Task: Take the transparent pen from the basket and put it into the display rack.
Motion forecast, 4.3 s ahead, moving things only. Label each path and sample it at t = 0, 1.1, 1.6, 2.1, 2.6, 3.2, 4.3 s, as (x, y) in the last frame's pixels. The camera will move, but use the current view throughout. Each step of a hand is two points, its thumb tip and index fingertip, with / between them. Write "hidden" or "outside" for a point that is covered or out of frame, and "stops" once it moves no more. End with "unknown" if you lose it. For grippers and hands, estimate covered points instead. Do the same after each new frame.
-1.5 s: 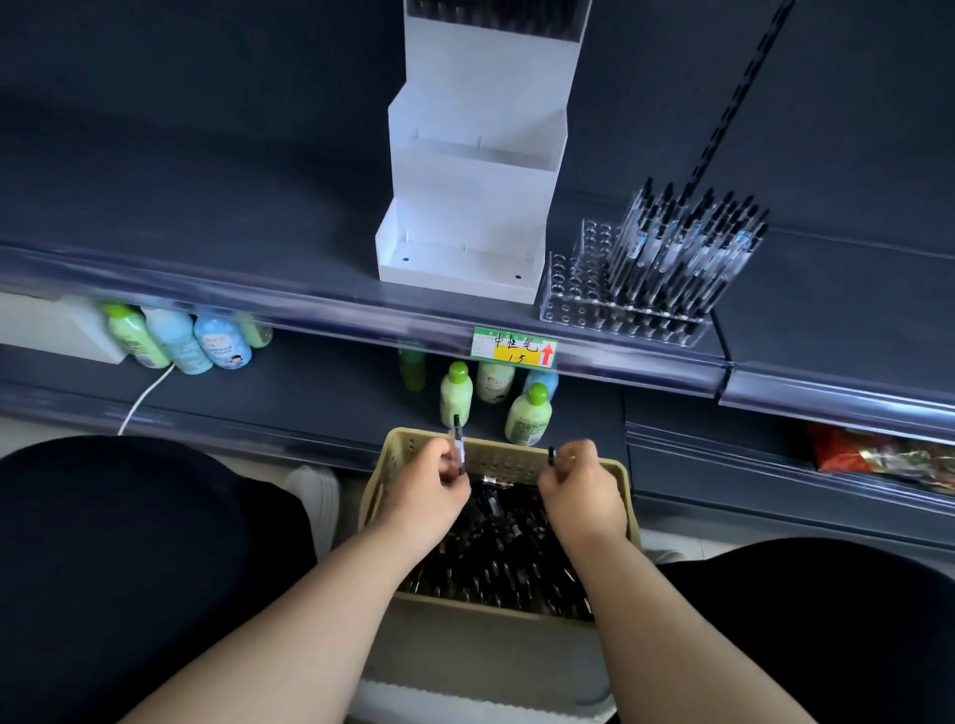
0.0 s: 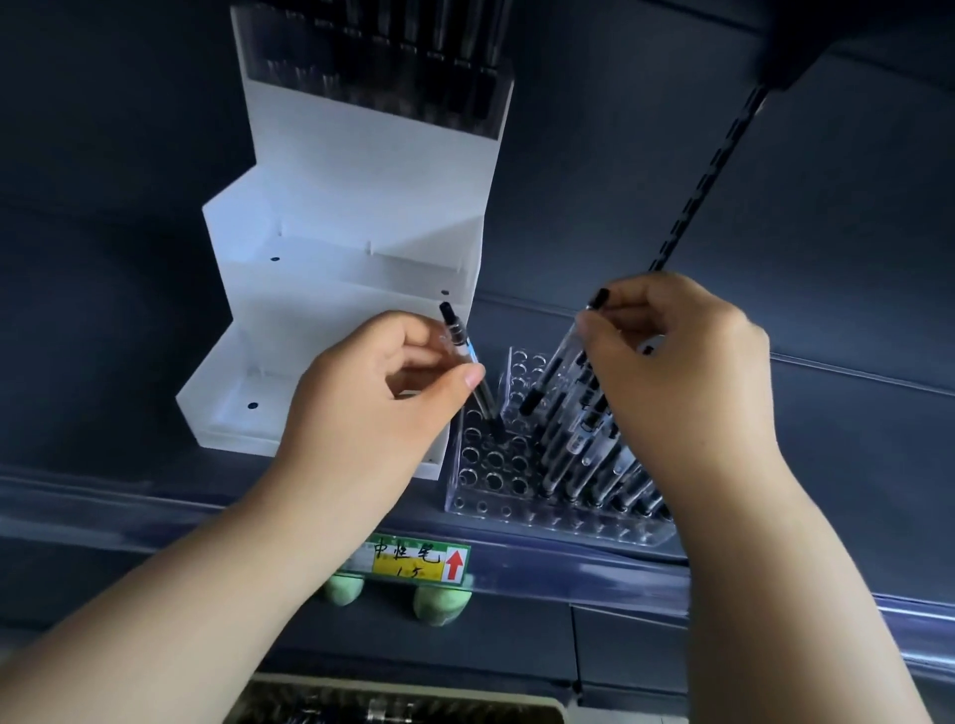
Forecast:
transparent pen with black ends: (473, 370) (528, 375) (544, 403) (542, 392) hidden hidden hidden
transparent pen with black ends: (563, 354) (545, 373) (545, 373) hidden hidden hidden hidden
left hand: (484, 372)/(476, 355) (536, 377)/(536, 349) (554, 403)/(557, 388) (540, 396)/(534, 360) (436, 517)/(449, 466) outside outside
right hand: (586, 308)/(585, 298) (592, 324)/(573, 302) (601, 337)/(582, 315) (586, 332)/(567, 309) (521, 518)/(507, 498) outside outside

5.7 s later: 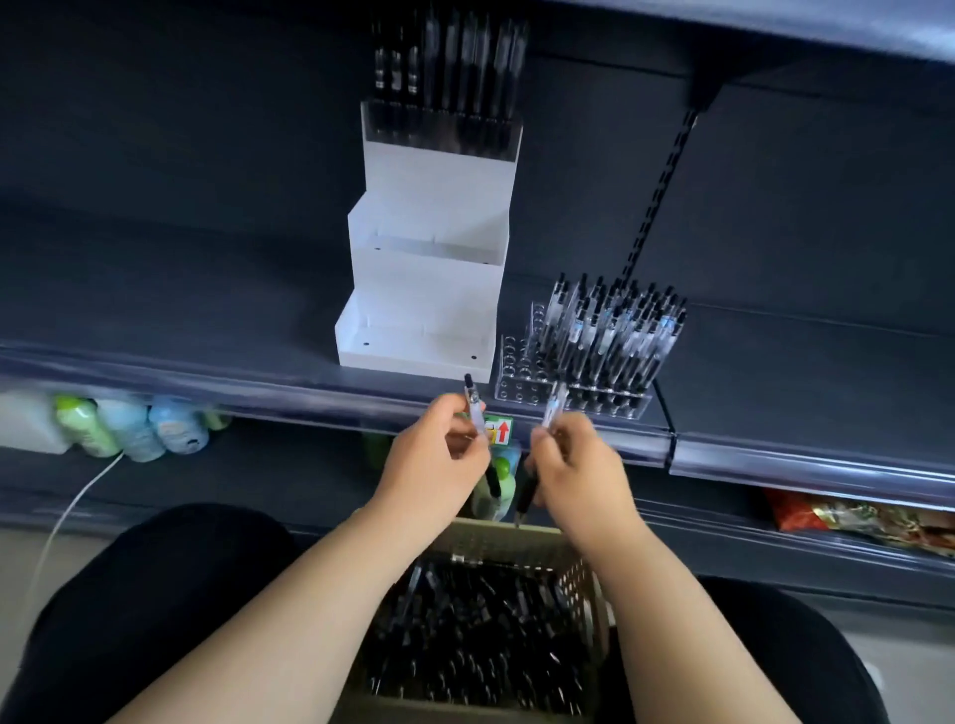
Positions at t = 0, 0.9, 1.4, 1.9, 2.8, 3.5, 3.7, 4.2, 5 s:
transparent pen with black ends: (480, 433) (514, 303) (519, 306) (520, 303) (558, 333) hidden hidden hidden hidden
transparent pen with black ends: (542, 443) (568, 286) (561, 306) (555, 314) hidden hidden hidden hidden hidden
left hand: (488, 434)/(482, 406) (520, 314)/(522, 295) (523, 316)/(525, 297) (527, 314)/(529, 293) (553, 347)/(558, 329) (518, 373)/(522, 355) (501, 425)/(505, 402) (426, 587)/(436, 570) (370, 615)/(385, 591)
right hand: (532, 426)/(533, 435) (571, 258)/(582, 266) (556, 287)/(567, 268) (561, 289)/(566, 271) (576, 284)/(567, 271) (574, 308)/(569, 316) (547, 399)/(548, 401) (515, 605)/(508, 606) (467, 612)/(472, 602)

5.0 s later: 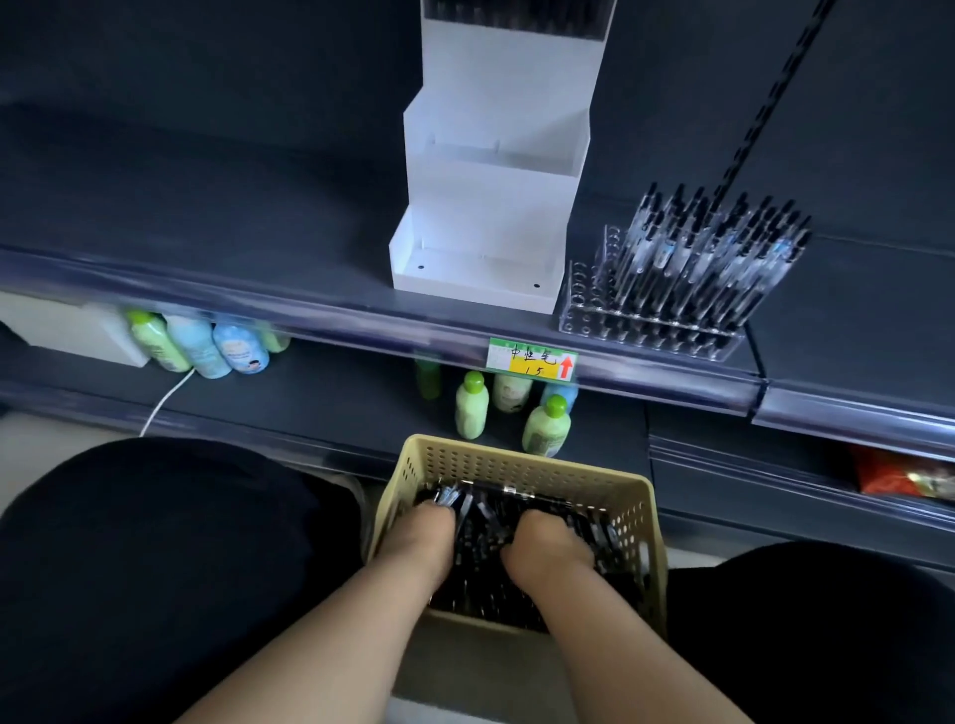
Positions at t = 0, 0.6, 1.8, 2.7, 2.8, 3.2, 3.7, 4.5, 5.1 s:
transparent pen with black ends: hidden hidden (573, 252) (566, 193) (565, 193) (572, 189) (612, 206) (616, 232) (616, 232)
transparent pen with black ends: hidden (571, 494) (686, 248) (632, 194) (625, 207) (616, 214) (625, 210) hidden hidden
left hand: (423, 535)/(436, 514) (453, 526)/(440, 512) (583, 261)/(585, 242) (573, 211)/(575, 193) (572, 209)/(575, 189) (577, 203)/(581, 186) (611, 225)/(623, 199) (601, 247)/(600, 223) (523, 426)/(531, 405)
right hand: (517, 542)/(522, 533) (556, 554)/(571, 525) (698, 228)/(720, 217) (649, 156)/(648, 144) (643, 168)/(635, 158) (643, 162)/(631, 185) (655, 133)/(654, 193) (691, 139)/(683, 194) (632, 441)/(647, 486)

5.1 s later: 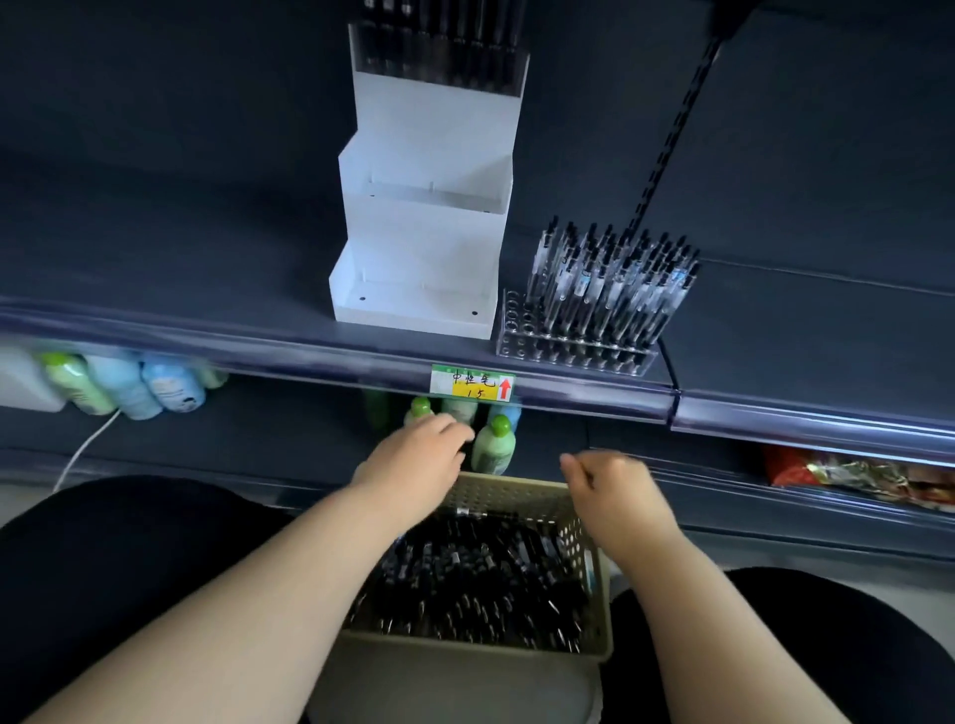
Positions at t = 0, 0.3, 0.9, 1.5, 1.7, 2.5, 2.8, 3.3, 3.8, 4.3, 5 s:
transparent pen with black ends: hidden hidden hidden (411, 532) (421, 531) (501, 417) (482, 310) (474, 244) (484, 241) (490, 245) (527, 260)
transparent pen with black ends: hidden hidden hidden hidden (519, 518) (559, 417) (577, 280) (547, 234) (549, 235) (544, 251) hidden
left hand: (465, 446)/(473, 426) (402, 547)/(414, 531) (378, 554)/(388, 525) (373, 553)/(388, 536) (407, 543)/(412, 532) (505, 430)/(507, 414) (490, 332)/(491, 309) (485, 268)/(479, 247) (493, 268)/(489, 246) (501, 271)/(499, 247) (532, 284)/(533, 257)
right hand: (564, 453)/(580, 493) (552, 570)/(547, 567) (543, 559)/(541, 560) (521, 543)/(530, 554) (520, 516)/(534, 526) (580, 386)/(583, 392) (599, 260)/(611, 240) (554, 207)/(556, 211) (556, 212)/(557, 207) (555, 225)/(554, 207) (564, 233)/(548, 223)

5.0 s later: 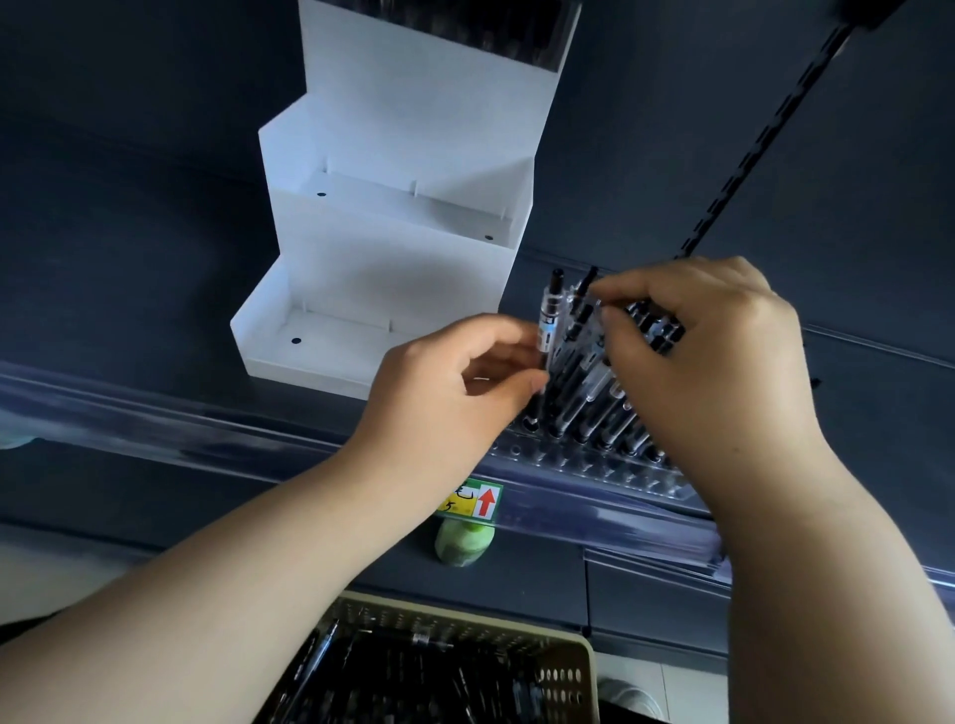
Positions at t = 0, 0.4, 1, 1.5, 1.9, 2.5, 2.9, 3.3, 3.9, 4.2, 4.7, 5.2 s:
transparent pen with black ends: (546, 345) (564, 370) (562, 374) (562, 374) hidden hidden hidden hidden hidden hidden hidden hidden
transparent pen with black ends: hidden hidden hidden hidden hidden (309, 675) (319, 666) (331, 670) outside (421, 701) (505, 623) (527, 299)
transparent pen with black ends: hidden hidden hidden hidden hidden hidden hidden hidden outside (512, 713) (609, 619) (716, 283)
left hand: (548, 379)/(558, 345) (556, 401)/(556, 373) (533, 409)/(535, 379) (467, 572)/(485, 527) outside outside/(304, 698) (266, 721)/(301, 655) (296, 695)/(292, 670) (424, 712)/(425, 684) (419, 702)/(426, 670) (508, 615)/(510, 590) (530, 316)/(538, 289)
right hand: (613, 306)/(587, 285) (637, 309)/(618, 290) (656, 340)/(634, 303) (586, 596)/(574, 531) outside/(502, 709) outside outside outside/(529, 719) outside outside (592, 603)/(609, 620) (732, 266)/(765, 265)

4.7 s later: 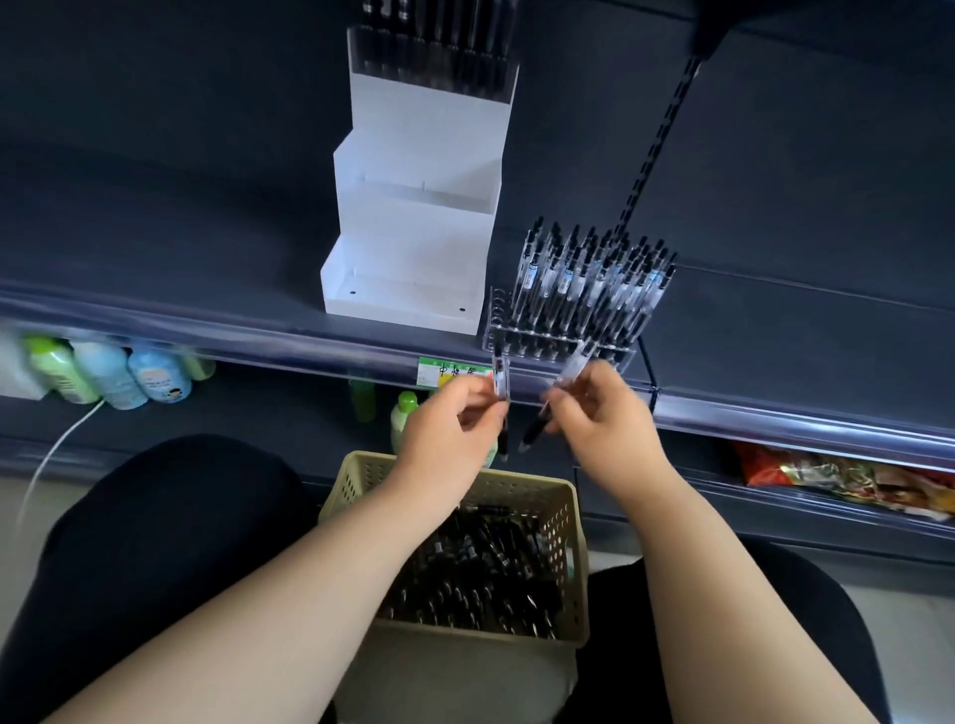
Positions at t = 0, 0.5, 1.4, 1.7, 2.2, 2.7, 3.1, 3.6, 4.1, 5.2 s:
transparent pen with black ends: (501, 397) (496, 220) (467, 213) (465, 209) (463, 210) (503, 238) (510, 263) stops
transparent pen with black ends: (558, 394) (577, 195) (522, 203) (513, 219) (507, 248) hidden hidden hidden hidden hidden
left hand: (504, 402)/(504, 389) (501, 234)/(502, 215) (473, 227)/(474, 214) (472, 223)/(472, 211) (470, 221)/(471, 208) (500, 247)/(505, 233) (511, 269)/(509, 263) (491, 286)/(492, 264) (448, 451)/(454, 429) (460, 500)/(468, 486)
right hand: (549, 389)/(558, 392) (584, 187)/(592, 182) (541, 151)/(532, 155) (528, 168)/(518, 167) (517, 203)/(510, 210) (525, 173)/(522, 207) (530, 182)/(531, 216) (539, 214)/(534, 229) (563, 460)/(554, 472) (512, 548)/(515, 531)

